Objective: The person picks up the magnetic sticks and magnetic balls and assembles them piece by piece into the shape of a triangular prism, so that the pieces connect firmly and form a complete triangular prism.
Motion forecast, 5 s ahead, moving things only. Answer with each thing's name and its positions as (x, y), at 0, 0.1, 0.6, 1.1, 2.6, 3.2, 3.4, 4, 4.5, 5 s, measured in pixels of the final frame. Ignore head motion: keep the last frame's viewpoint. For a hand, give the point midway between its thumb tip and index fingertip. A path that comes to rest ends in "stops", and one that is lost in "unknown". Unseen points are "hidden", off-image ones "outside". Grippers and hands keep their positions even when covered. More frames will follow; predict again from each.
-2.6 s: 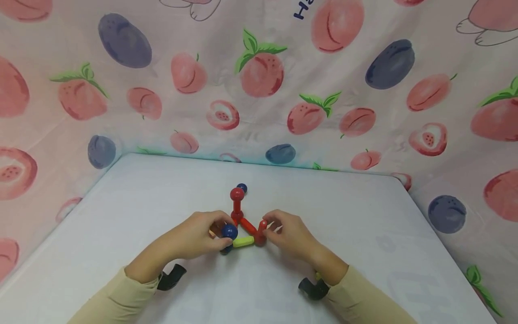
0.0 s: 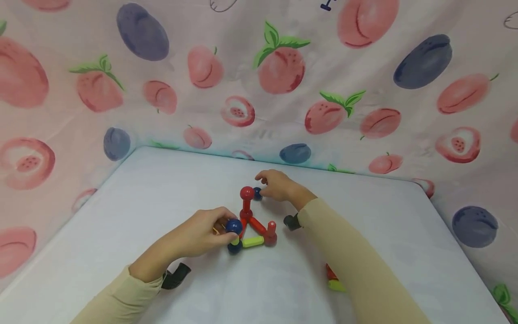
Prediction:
blue magnetic ball: (257, 193) (260, 195) (276, 197) (283, 206) (278, 224) (277, 225) (281, 224) (279, 226) stops
left hand: (238, 230) (239, 230) (239, 230) (240, 231) (242, 223) stops
right hand: (259, 188) (260, 191) (272, 198) (280, 206) (275, 224) (277, 226) (279, 225) (278, 228) (275, 227) (274, 226)

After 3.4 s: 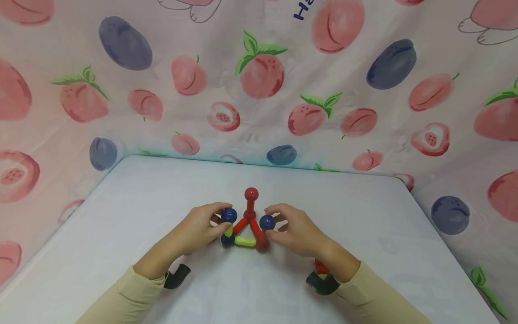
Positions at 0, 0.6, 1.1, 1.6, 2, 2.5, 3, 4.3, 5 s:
long peach magnetic stick: hidden hidden hidden hidden hidden hidden (207, 240) (206, 245) (219, 224)
left hand: (234, 217) (233, 219) (231, 220) (232, 220) (232, 219) (225, 221) (207, 241) (209, 245) (228, 226)

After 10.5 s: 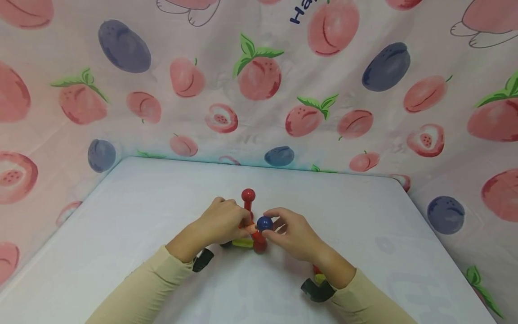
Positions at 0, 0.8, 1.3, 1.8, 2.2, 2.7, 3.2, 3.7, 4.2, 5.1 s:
magnetic stick-and-ball frame: (248, 230) (244, 229) (244, 230) (246, 233) (246, 232) (251, 228) (247, 221) (249, 219) (248, 215) (247, 214)
blue magnetic ball: (265, 224) (263, 225) (261, 228) (255, 236) (255, 236) (253, 235) (233, 219) (230, 208) (231, 204) (230, 203)
long peach magnetic stick: (249, 229) (243, 232) (241, 234) (239, 235) (239, 235) (240, 225) (242, 216) (243, 207) (243, 203) (243, 202)
left hand: (252, 232) (239, 218) (234, 216) (235, 211) (245, 215) (261, 233) (239, 218) (234, 207) (234, 203) (232, 201)
right hand: (264, 224) (262, 225) (259, 230) (262, 227) (266, 203) (261, 203) (268, 214) (263, 224) (264, 210) (264, 206)

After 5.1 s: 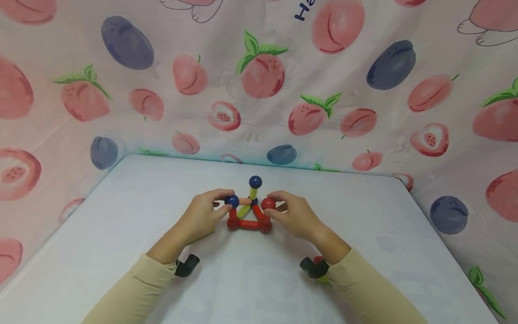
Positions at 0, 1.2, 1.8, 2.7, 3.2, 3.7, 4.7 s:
long yellow magnetic stick: hidden (200, 234) (202, 240) (237, 227) (252, 219) (256, 218) (258, 215)
left hand: (235, 200) (206, 233) (206, 240) (243, 228) (258, 219) stops

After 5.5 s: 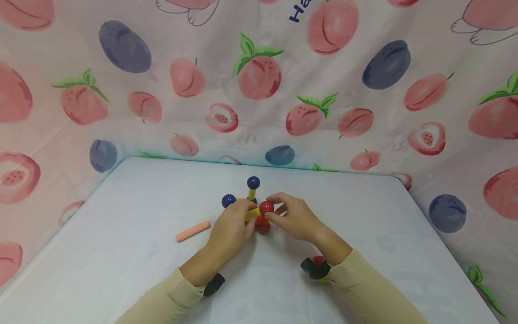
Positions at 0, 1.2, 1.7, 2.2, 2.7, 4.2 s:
blue magnetic ball: (229, 201) (230, 196) (231, 197) (230, 196) (234, 186) (245, 180)
long yellow magnetic stick: (252, 213) (241, 219) (242, 219) (245, 219) hidden (236, 202)
left hand: (256, 212) (232, 195) (244, 203) (262, 220) (246, 215) (230, 202)
right hand: (267, 208) (259, 221) (272, 194) (263, 191) (267, 200) (262, 208)

